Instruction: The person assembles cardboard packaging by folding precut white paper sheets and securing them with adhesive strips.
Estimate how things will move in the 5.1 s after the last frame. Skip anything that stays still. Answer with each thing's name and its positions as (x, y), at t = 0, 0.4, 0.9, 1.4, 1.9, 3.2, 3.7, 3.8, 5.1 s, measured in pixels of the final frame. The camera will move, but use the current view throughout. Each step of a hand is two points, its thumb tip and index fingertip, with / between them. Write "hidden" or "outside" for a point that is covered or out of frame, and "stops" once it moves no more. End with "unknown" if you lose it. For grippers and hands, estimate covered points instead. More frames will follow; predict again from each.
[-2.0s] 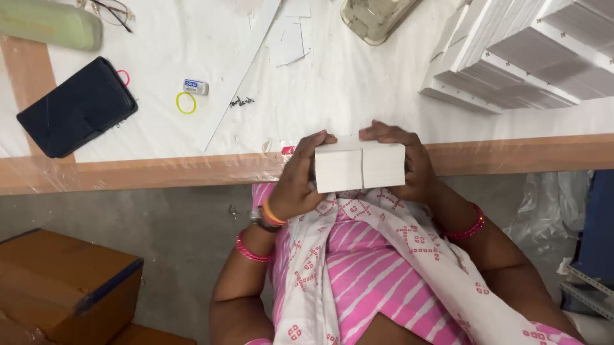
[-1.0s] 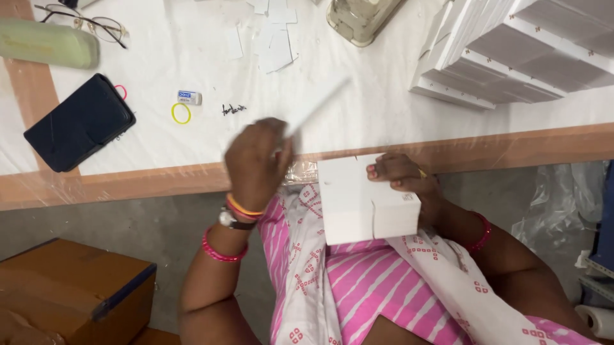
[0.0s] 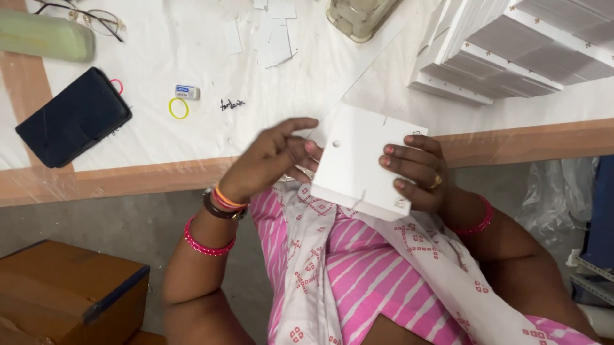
stack of white cards: (366, 161) (328, 148) (276, 86) (313, 109) (322, 116) (323, 117) (320, 115) (318, 115) (310, 121)
long white paper strip: (324, 120) (343, 90) (318, 118) (279, 162) stops
left hand: (302, 145)/(312, 124) (296, 151)/(306, 123) (242, 87)/(253, 56) (288, 100)/(305, 75) (301, 108)/(314, 84) (301, 107)/(304, 100) (300, 106)/(294, 91) (298, 108)/(292, 86) (291, 172)/(287, 140)
right hand: (382, 186)/(398, 181) (358, 162)/(384, 150) (302, 202)/(305, 146) (364, 182)/(362, 177) (382, 125)/(386, 73) (349, 141)/(361, 97) (348, 144)/(360, 100) (351, 146)/(361, 96) (355, 104)/(336, 83)

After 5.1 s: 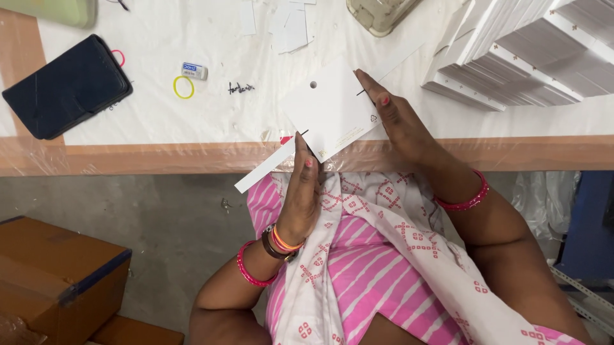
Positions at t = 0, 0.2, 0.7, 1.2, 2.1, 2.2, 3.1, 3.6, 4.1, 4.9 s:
long white paper strip: (282, 153) (282, 153) (378, 82) (378, 83) (373, 81) (372, 83) (376, 75) (357, 95) (340, 105) (337, 107)
left hand: (307, 161)/(303, 128) (307, 158)/(303, 126) (346, 161)/(345, 124) (341, 153)/(345, 124) (343, 157)/(348, 123) (343, 155)/(350, 122) (341, 154)/(347, 123) (340, 155)/(348, 124) (339, 154)/(344, 124) (345, 155)/(336, 120)
right hand: (385, 96)/(359, 73) (384, 95)/(360, 73) (403, 87)/(408, 38) (404, 53)/(407, 25) (391, 86)/(387, 54) (387, 85)/(384, 59) (388, 76)/(382, 54) (369, 87)/(407, 44) (353, 103)/(368, 69) (341, 137)/(345, 115)

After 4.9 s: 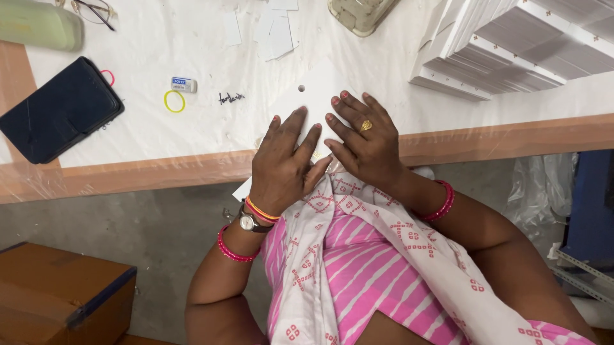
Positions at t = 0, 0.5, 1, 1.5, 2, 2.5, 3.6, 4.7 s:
long white paper strip: (323, 111) (328, 110) (330, 108) (330, 109) (334, 107) (334, 108) (259, 182) (250, 191)
left hand: (331, 157)/(318, 124) (330, 158)/(321, 127) (332, 156)/(320, 125) (336, 160)/(319, 119) (336, 163)/(317, 122) (310, 153)/(319, 122) (306, 133)/(320, 121) (296, 140)/(313, 125)
right hand: (327, 140)/(329, 119) (343, 127)/(367, 69) (344, 128)/(350, 93) (342, 131)/(345, 96) (351, 134)/(359, 85) (342, 136)/(354, 79) (344, 132)/(358, 77) (317, 172)/(324, 121)

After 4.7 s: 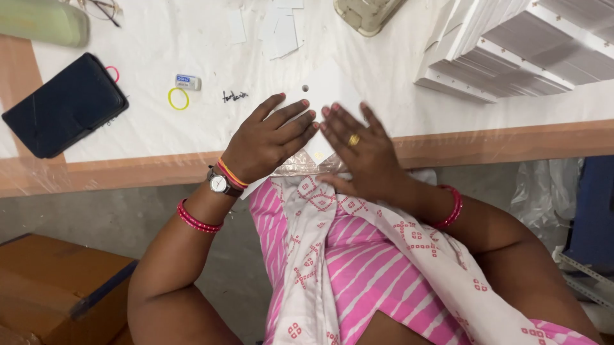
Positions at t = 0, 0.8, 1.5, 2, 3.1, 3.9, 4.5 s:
long white paper strip: (251, 189) (282, 160) (288, 156) (286, 157) (273, 180) (283, 181) (317, 146)
left hand: (298, 139)/(315, 124) (263, 185)/(256, 174) (282, 167)/(279, 167) (279, 168)/(275, 174) (288, 157)/(295, 149) (298, 154)/(303, 147) (313, 124)/(312, 126)
right hand: (319, 171)/(326, 120) (307, 157)/(324, 131) (310, 154)/(325, 132) stops

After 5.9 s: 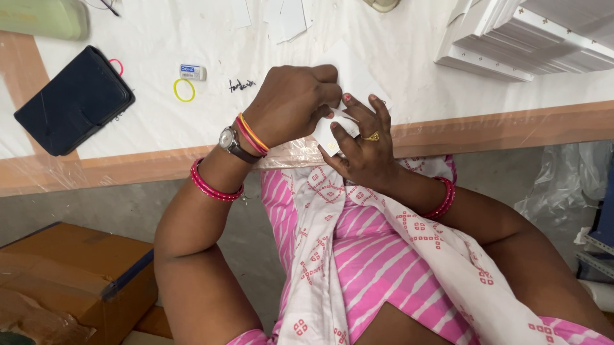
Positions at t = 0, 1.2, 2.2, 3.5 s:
long white paper strip: (339, 122) (335, 109) (349, 100) (352, 104)
left hand: (329, 110)/(327, 105) (291, 66)/(289, 73) (355, 83)/(366, 60) (347, 95)/(344, 89)
right hand: (321, 149)/(334, 125) (318, 147)/(325, 116) (352, 148)/(351, 124) (351, 147)/(352, 121)

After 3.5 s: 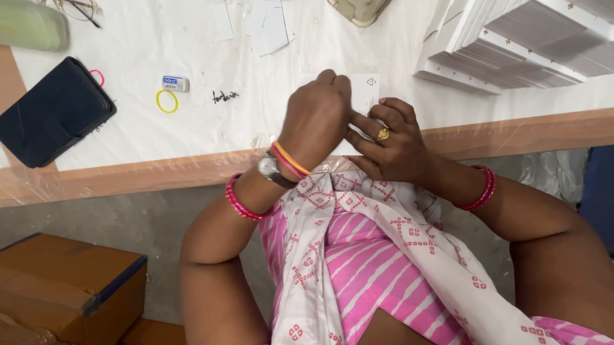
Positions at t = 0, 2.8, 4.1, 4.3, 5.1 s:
left hand: (340, 105)/(337, 100) outside/(327, 6) (344, 105)/(352, 77) (346, 110)/(352, 71) (353, 111)/(326, 73)

